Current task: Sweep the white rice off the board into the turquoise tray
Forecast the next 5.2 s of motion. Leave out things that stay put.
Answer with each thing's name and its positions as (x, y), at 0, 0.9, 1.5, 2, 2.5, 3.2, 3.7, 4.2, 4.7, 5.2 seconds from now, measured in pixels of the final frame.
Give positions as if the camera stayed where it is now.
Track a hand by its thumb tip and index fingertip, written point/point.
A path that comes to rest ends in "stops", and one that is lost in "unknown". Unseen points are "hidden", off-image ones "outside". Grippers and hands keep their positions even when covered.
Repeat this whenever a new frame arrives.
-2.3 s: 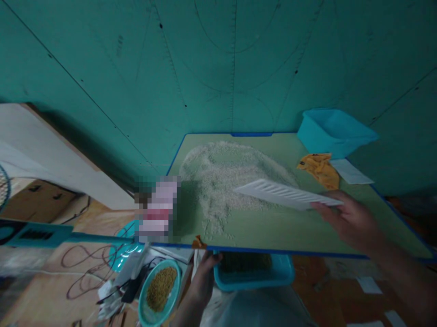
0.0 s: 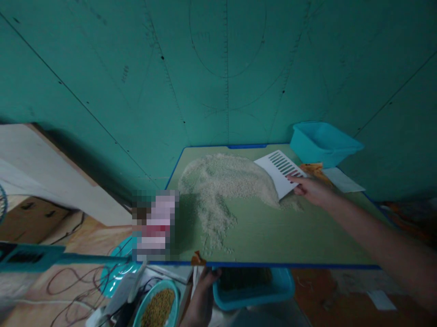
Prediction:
white slotted plastic scraper: (281, 173) (262, 170) (255, 161) (250, 162) (245, 161) (244, 168) (243, 194) (259, 206) (278, 218) (286, 230)
pile of white rice: (227, 186) (226, 190) (226, 192) (226, 192) (228, 193) (227, 195) (224, 193) (225, 189) (228, 192) (228, 192)
right hand: (286, 178)/(291, 178) (267, 173)/(271, 174) (262, 165)/(264, 165) (257, 165)/(260, 165) (255, 162)/(257, 163) (256, 171)/(258, 172) (258, 197)/(257, 196) (273, 209)/(271, 209) (291, 220)/(289, 221) (305, 229)/(301, 235)

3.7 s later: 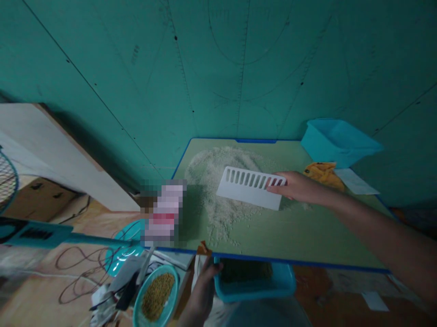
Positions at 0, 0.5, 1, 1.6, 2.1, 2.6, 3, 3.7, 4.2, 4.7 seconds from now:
white slotted plastic scraper: (252, 187) (268, 201) (287, 214) (295, 227) (300, 235) (305, 247) (303, 265) (275, 220) (237, 229) (240, 193)
right hand: (268, 191)/(267, 191) (283, 205)/(280, 205) (303, 217)/(299, 217) (317, 227)/(310, 232) (323, 237)/(316, 242) (330, 242)/(327, 253) (342, 264)/(319, 265) (296, 227)/(284, 227) (258, 228)/(257, 233) (248, 201)/(248, 197)

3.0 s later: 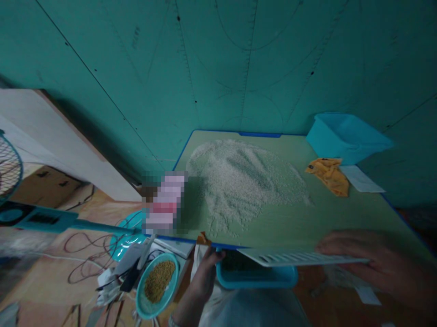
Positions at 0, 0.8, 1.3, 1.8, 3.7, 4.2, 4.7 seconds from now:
white slotted plastic scraper: (300, 258) (275, 213) (236, 221) (240, 185) (239, 133) (193, 141) (220, 144)
turquoise tray with yellow grains: (256, 271) (253, 269) (253, 269) (252, 268) hidden (231, 262) hidden
pile of white rice: (236, 178) (235, 176) (235, 175) (233, 175) (249, 185) (250, 175) (250, 180)
right hand: (341, 258)/(317, 259) (296, 221)/(284, 221) (257, 220)/(256, 226) (248, 194)/(249, 190) (239, 140)/(244, 134) (189, 140)/(192, 139) (218, 143)/(222, 142)

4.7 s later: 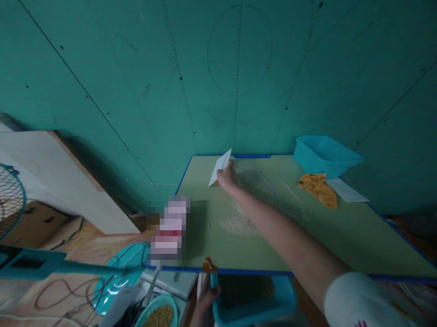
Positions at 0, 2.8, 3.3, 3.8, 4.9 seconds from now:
white slotted plastic scraper: (220, 168) (318, 186) (295, 194) (273, 182) (264, 168)
right hand: (218, 167)/(221, 166) (330, 191)/(330, 189) (299, 201)/(300, 200) (278, 190)/(279, 190) (274, 174)/(274, 176)

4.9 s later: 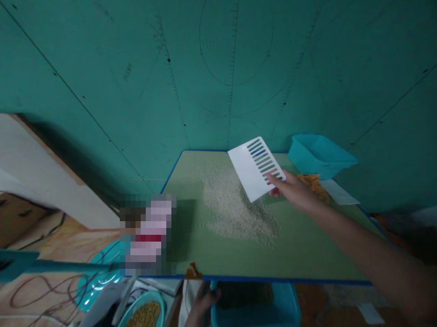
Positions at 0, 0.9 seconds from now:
white slotted plastic scraper: (257, 168) (237, 179)
left hand: (215, 279)/(214, 270) (213, 292)/(213, 269)
right hand: (267, 175)/(267, 177) (254, 180)/(252, 179)

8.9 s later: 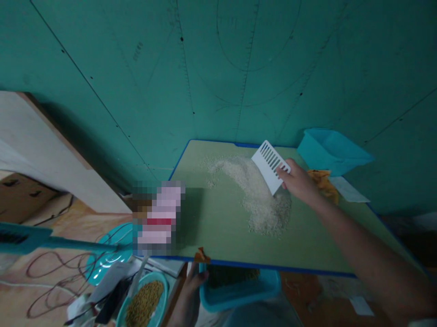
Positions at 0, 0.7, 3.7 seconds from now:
white slotted plastic scraper: (270, 166) (244, 167) (245, 169)
turquoise tray with yellow grains: hidden (239, 287) (216, 101)
pile of white rice: (259, 195) (251, 197) (250, 195)
right hand: (278, 169)/(281, 172) (254, 168)/(256, 169) (266, 172)/(261, 174)

